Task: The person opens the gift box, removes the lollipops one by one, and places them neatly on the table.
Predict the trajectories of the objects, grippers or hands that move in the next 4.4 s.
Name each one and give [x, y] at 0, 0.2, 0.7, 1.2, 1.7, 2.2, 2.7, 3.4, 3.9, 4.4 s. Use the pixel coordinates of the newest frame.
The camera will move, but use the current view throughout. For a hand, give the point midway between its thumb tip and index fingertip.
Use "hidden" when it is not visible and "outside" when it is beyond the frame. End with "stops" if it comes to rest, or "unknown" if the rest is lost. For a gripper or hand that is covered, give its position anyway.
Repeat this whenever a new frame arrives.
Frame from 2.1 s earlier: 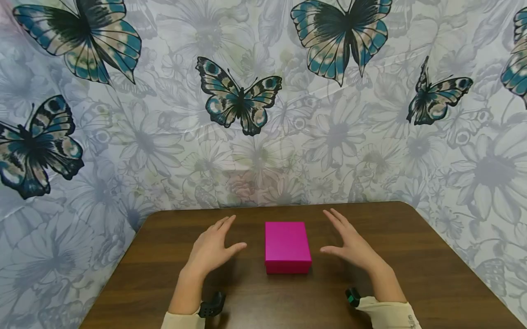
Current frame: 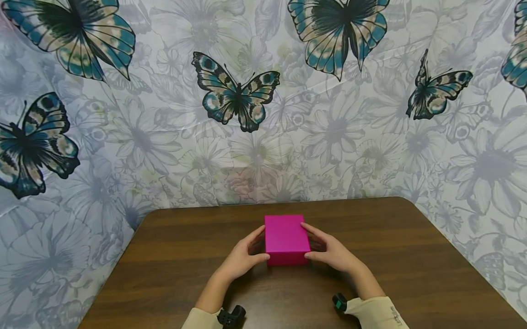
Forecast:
pink gift box lid: [287, 235] [286, 234] [286, 233] [286, 229] [286, 227] [286, 223] [288, 224] [295, 219] [291, 222] [287, 227]
right hand: [303, 240] [304, 240] [304, 238] [305, 235] [304, 234] [306, 231] stops

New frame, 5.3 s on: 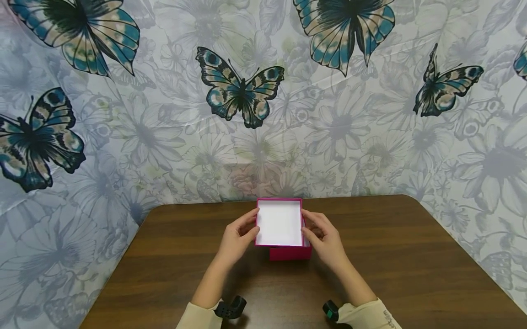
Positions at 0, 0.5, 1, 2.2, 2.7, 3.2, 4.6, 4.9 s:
pink gift box lid: [279, 222] [267, 219] [256, 217] [229, 222] [221, 226] [220, 232] [222, 240] [221, 240]
left hand: [259, 220] [245, 214] [233, 211] [209, 213] [202, 217] [202, 224] [204, 234] [204, 233]
right hand: [302, 221] [286, 231] [275, 227] [248, 229] [239, 234] [238, 240] [240, 247] [240, 248]

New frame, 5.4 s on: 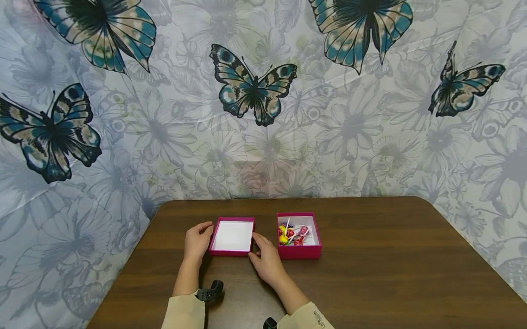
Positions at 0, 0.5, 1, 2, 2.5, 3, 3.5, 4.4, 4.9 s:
left hand: [211, 226] [204, 217] [207, 208] [242, 209] [262, 219] [276, 231] [281, 237] stops
right hand: [249, 246] [248, 243] [246, 234] [276, 222] [290, 223] [292, 227] [290, 232] [282, 238] [282, 241]

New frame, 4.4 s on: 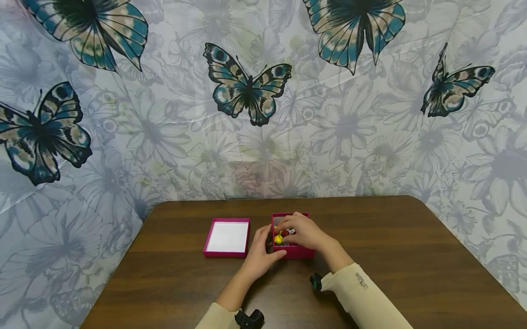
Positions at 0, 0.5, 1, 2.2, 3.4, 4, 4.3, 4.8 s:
yellow lollipop: [278, 239] [279, 239] hidden [306, 210] [329, 219] [329, 223] stops

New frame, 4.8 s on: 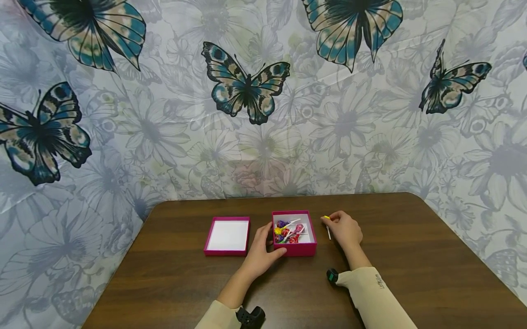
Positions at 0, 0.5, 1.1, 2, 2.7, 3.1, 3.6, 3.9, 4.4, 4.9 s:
right hand: [327, 220] [327, 222] [325, 224] [327, 220] [308, 220] [293, 231] [286, 239] [284, 241] [282, 244] [279, 245]

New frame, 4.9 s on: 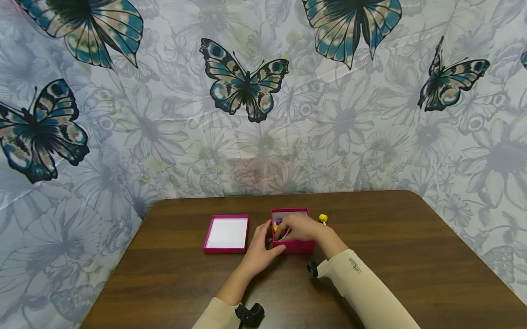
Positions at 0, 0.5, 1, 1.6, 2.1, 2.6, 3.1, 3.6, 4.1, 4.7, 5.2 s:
green lollipop: hidden hidden hidden [279, 238] [280, 233] [285, 224] [300, 212] [317, 209] [335, 209] [339, 212] [338, 215]
right hand: [278, 243] [277, 244] [278, 243] [277, 239] [279, 232] [285, 225] [301, 214] [319, 210] [337, 210] [341, 214] [340, 216]

